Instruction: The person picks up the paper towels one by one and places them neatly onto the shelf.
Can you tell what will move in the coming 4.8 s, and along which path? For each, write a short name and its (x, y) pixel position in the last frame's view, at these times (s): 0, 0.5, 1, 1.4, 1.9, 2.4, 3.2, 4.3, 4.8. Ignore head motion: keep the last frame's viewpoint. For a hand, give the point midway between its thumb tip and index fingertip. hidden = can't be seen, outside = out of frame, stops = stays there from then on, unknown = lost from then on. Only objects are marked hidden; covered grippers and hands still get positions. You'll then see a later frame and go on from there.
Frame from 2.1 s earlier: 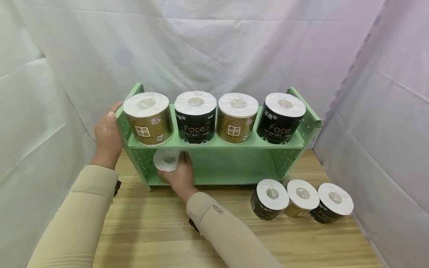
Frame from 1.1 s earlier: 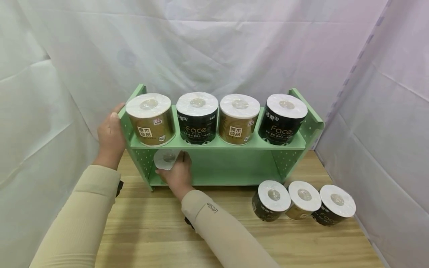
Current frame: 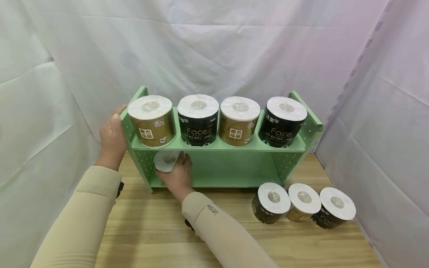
right hand: (169, 161) (171, 162) (175, 169) (181, 176) (188, 182) (199, 186) (218, 192) (260, 206) (276, 207)

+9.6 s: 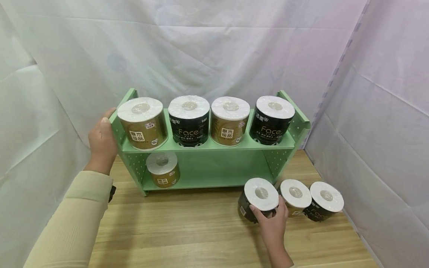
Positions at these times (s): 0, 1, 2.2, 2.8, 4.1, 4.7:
black-wrapped paper roll: (258, 200) (242, 184) (225, 175) (216, 172) (204, 169) (200, 168)
right hand: (266, 201) (249, 184) (228, 172) (219, 169) (205, 164) (201, 164)

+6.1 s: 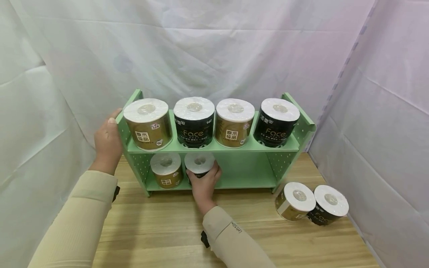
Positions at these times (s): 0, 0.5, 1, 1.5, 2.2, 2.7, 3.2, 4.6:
right hand: (201, 165) (200, 166) (203, 167) (209, 170) (218, 177) (223, 182) (229, 187) (260, 200)

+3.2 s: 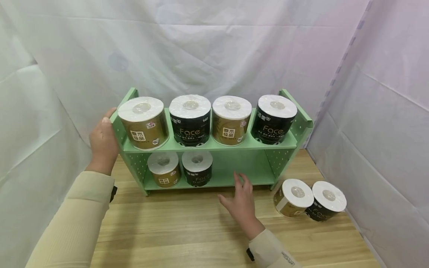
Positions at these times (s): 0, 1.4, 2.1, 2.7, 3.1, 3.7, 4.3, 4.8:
right hand: (227, 185) (258, 197) (279, 200) (295, 203) (302, 205) (306, 206) (306, 204) (304, 201)

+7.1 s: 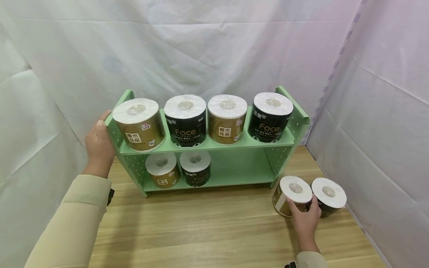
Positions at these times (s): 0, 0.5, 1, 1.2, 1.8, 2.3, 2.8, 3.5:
gold-wrapped paper roll: (292, 197) (291, 197) (286, 197) (284, 196) (278, 190) (272, 185) (267, 181) (258, 176)
right hand: (302, 197) (301, 197) (297, 198) (295, 197) (287, 191) (281, 186) (275, 181) (266, 176)

